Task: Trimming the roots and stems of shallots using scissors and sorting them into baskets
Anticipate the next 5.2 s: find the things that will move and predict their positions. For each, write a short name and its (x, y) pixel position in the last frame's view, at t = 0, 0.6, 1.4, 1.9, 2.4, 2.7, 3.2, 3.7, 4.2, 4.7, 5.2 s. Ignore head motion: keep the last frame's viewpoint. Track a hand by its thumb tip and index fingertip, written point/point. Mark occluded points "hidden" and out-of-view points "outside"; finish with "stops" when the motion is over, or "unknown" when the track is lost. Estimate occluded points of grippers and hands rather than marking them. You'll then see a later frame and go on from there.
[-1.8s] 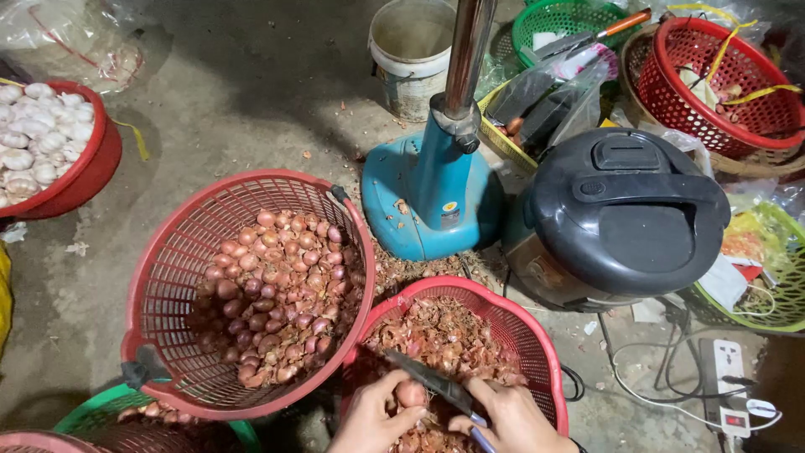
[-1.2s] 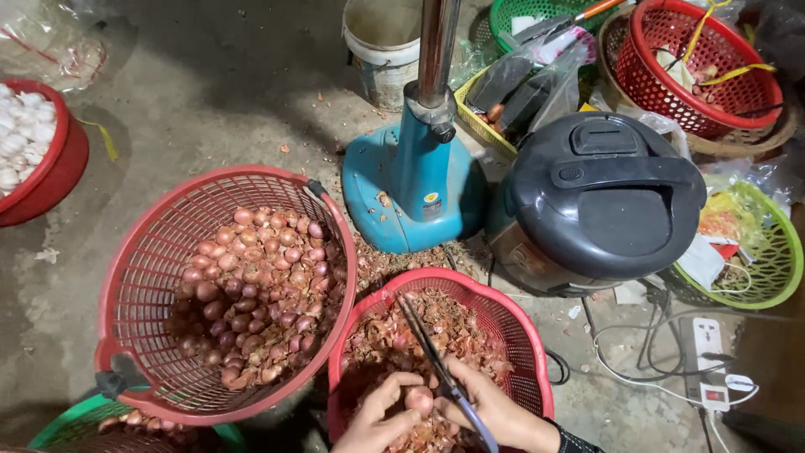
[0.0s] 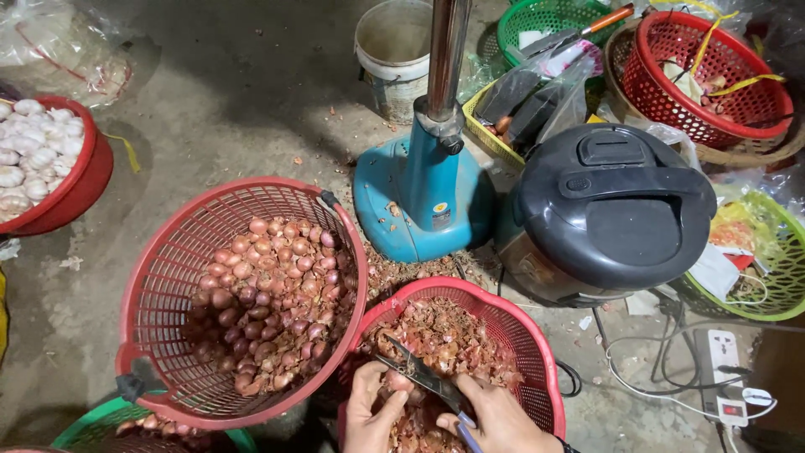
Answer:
purple-handled scissors: (449, 394) (455, 395) (460, 394) (457, 396) (456, 396) (465, 389) (466, 391) (449, 377) (473, 369) (456, 374) (467, 368)
pink shallot: (400, 381) (401, 376) (397, 375) (404, 383) (398, 377) (388, 380) (394, 386) (415, 410) (360, 406) (418, 396) (436, 397)
left hand: (405, 394)/(389, 370) (388, 386)/(396, 367) (392, 390)/(389, 365) (407, 395)/(400, 374) (402, 393)/(389, 365) (394, 386)/(397, 365) (363, 374)/(397, 369) (436, 420)/(439, 395) (348, 375)/(375, 404) (424, 403)/(437, 383) (400, 411)/(390, 346)
right hand: (437, 421)/(458, 403) (444, 428)/(459, 383) (448, 427)/(470, 392) (448, 423)/(473, 410) (446, 424)/(470, 410) (454, 414)/(473, 401) (454, 416)/(479, 409) (431, 411)/(431, 396) (453, 398)/(455, 388) (429, 408)/(438, 381) (441, 390)/(449, 380)

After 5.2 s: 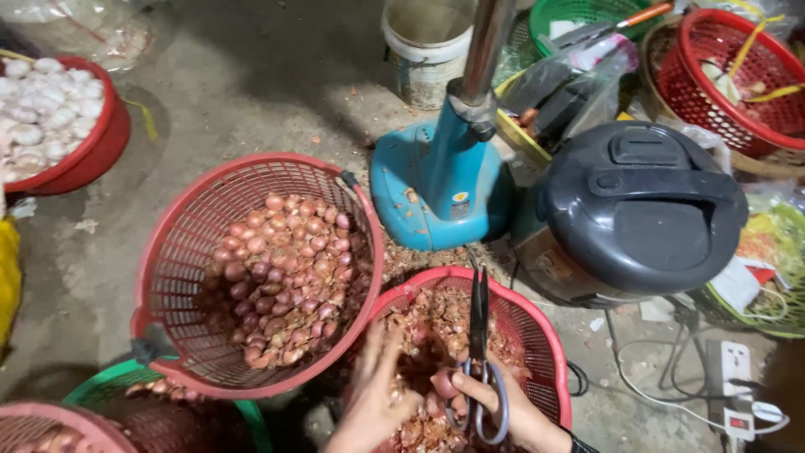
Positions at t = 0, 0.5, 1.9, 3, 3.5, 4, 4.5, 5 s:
purple-handled scissors: (478, 357) (490, 346) (446, 379) (444, 371) (477, 364) (473, 363) (464, 369) (482, 368)
pink shallot: hidden hidden hidden hidden hidden (297, 278) (279, 364) hidden
left hand: (407, 393)/(402, 329) (256, 323)/(259, 329) (402, 371)/(412, 363) (397, 367)/(398, 349) (263, 300)/(257, 282) (311, 284)/(311, 268) (311, 339)/(310, 317) (258, 295)/(256, 296)
right hand: (451, 376)/(458, 367) (470, 376)/(471, 361) (437, 413)/(456, 371) (438, 406)/(451, 377) (469, 383)/(480, 373) (465, 388)/(475, 369) (457, 397)/(465, 361) (470, 388)/(479, 358)

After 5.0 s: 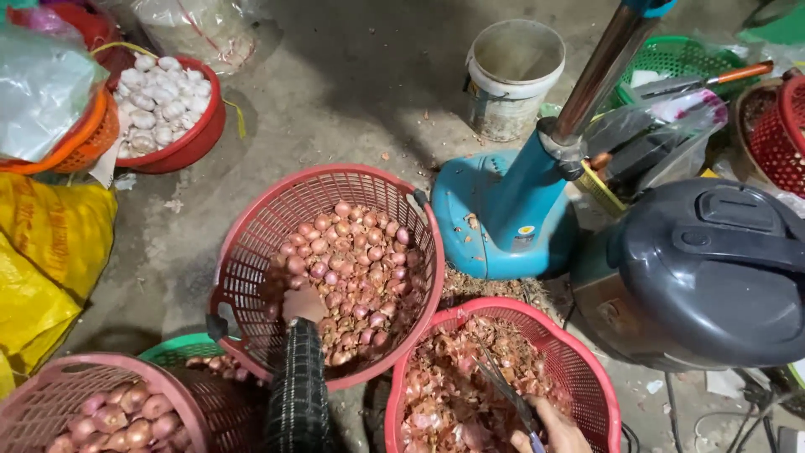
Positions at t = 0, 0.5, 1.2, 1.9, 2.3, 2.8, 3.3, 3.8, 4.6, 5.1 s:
purple-handled scissors: (523, 410) (520, 410) (515, 401) (527, 411) (512, 416) (491, 407) (541, 400) (576, 384) (492, 398) (494, 395)
purple shallot: hidden (337, 278) (479, 407) (340, 396) (396, 342) (443, 387) hidden hidden hidden hidden
large shallot: hidden hidden hidden hidden hidden hidden hidden (352, 293) (441, 378) (439, 377)
left hand: (309, 297)/(306, 298) (346, 281)/(351, 280) (487, 427)/(497, 388) (339, 386)/(367, 358) (396, 346)/(395, 338) (450, 402)/(454, 366) (313, 313)/(316, 297) (362, 299)/(363, 296) (452, 397)/(450, 361) (457, 393)/(440, 361)
right hand: (509, 429)/(520, 399) (510, 431)/(521, 401) (484, 417)/(494, 398) (506, 430)/(518, 415) (501, 437)/(508, 411) (479, 435)/(502, 408) (529, 421)/(546, 409) (569, 418)/(583, 377) (487, 433)/(504, 382) (482, 431)/(514, 397)

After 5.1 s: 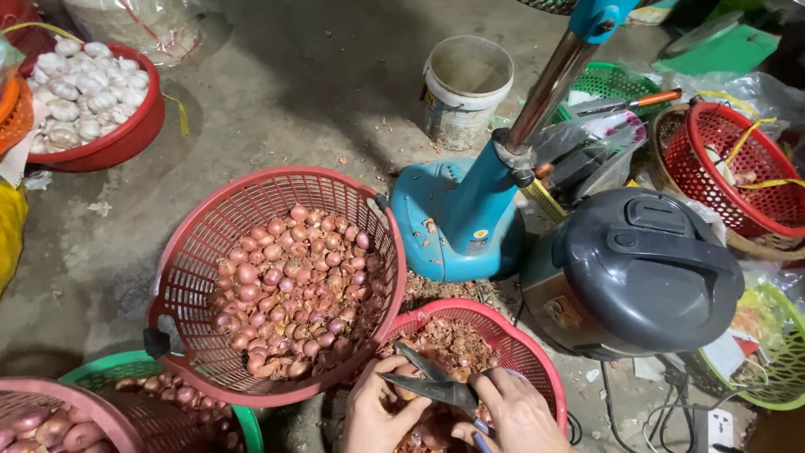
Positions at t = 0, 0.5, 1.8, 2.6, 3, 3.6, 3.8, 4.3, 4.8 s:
purple-handled scissors: (459, 395) (474, 387) (465, 397) (470, 399) (464, 403) (489, 394) (492, 393) (488, 394) (463, 402)
large shallot: (406, 381) (433, 396) (410, 372) (408, 379) (415, 383) (316, 391) hidden hidden hidden
small shallot: hidden hidden hidden hidden hidden hidden hidden (302, 283) (398, 365)
left hand: (424, 396)/(408, 364) (444, 419)/(432, 373) (402, 386)/(408, 363) (405, 387)/(405, 365) (396, 387)/(413, 371) (319, 384)/(337, 357) (296, 293)/(308, 301) (309, 282)/(320, 283) (397, 373)/(398, 343)
right hand: (449, 431)/(478, 396) (448, 418)/(470, 397) (452, 431)/(472, 388) (457, 420)/(482, 412) (455, 439)/(482, 408) (476, 422)/(486, 387) (481, 416)/(495, 389) (474, 417)/(490, 390) (452, 435)/(471, 388)

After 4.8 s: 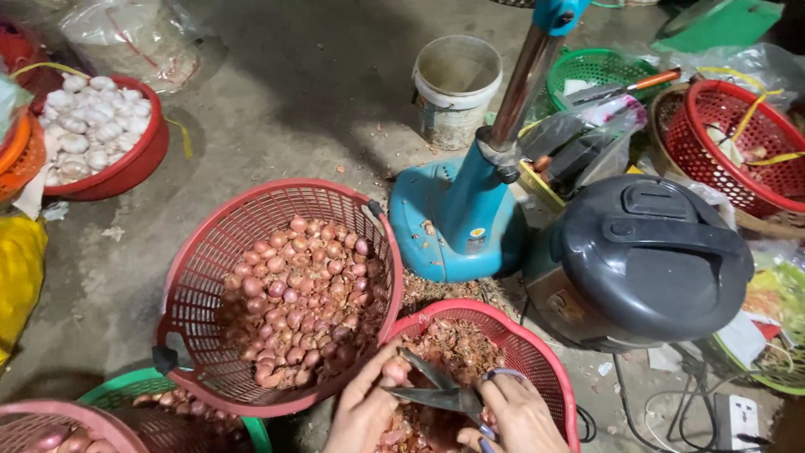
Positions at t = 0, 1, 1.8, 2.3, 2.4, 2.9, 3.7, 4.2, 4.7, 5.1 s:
purple-handled scissors: (465, 401) (470, 398) (473, 400) (484, 389) (488, 387) (477, 394) (467, 396) (477, 397) (467, 402) (459, 404)
pink shallot: hidden hidden hidden hidden (350, 327) (364, 349) (411, 386) (394, 391) (393, 376) (402, 381)
left hand: (395, 376)/(397, 347) (387, 387)/(394, 363) (386, 386)/(385, 376) (349, 337)/(348, 337) (349, 342)/(356, 330) (344, 336)/(374, 349) (412, 384)/(416, 366) (385, 379)/(398, 398) (385, 381)/(391, 355) (384, 380)/(412, 384)
right hand: (454, 436)/(473, 388) (462, 429)/(487, 405) (463, 427)/(491, 410) (472, 413)/(496, 395) (476, 412)/(500, 395) (466, 424)/(484, 393) (456, 420)/(485, 411) (466, 417)/(488, 406) (459, 432)/(481, 411) (449, 442)/(469, 389)

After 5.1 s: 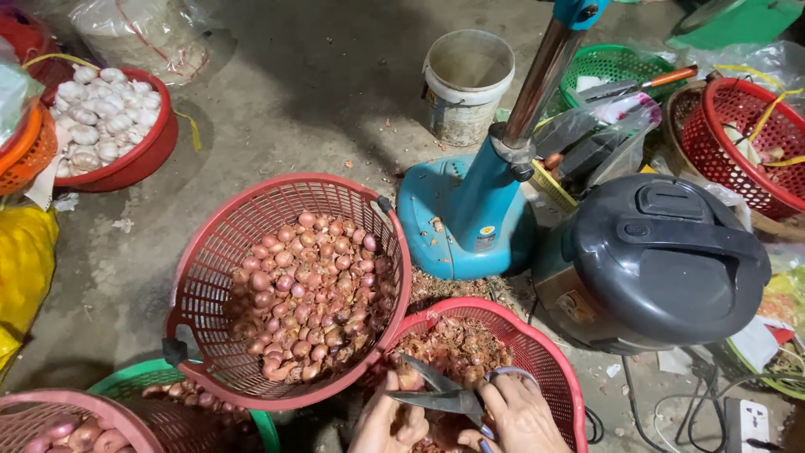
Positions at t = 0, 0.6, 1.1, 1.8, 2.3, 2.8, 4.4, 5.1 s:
purple-handled scissors: (465, 403) (469, 400) (468, 402) (468, 398) (468, 398) (492, 386) (485, 390) (483, 390)
left hand: (391, 376)/(419, 381) (398, 391)/(405, 375) (397, 390)/(407, 373) (408, 394)/(410, 366) (414, 396)/(404, 363) (303, 310)/(309, 317) (286, 315)/(283, 303) (333, 291)/(362, 290)
right hand: (456, 440)/(476, 387) (465, 432)/(487, 395) (462, 436)/(482, 399) (458, 431)/(483, 395) (461, 430)/(485, 398) (481, 409)/(506, 396) (472, 416)/(487, 383) (471, 415)/(487, 386)

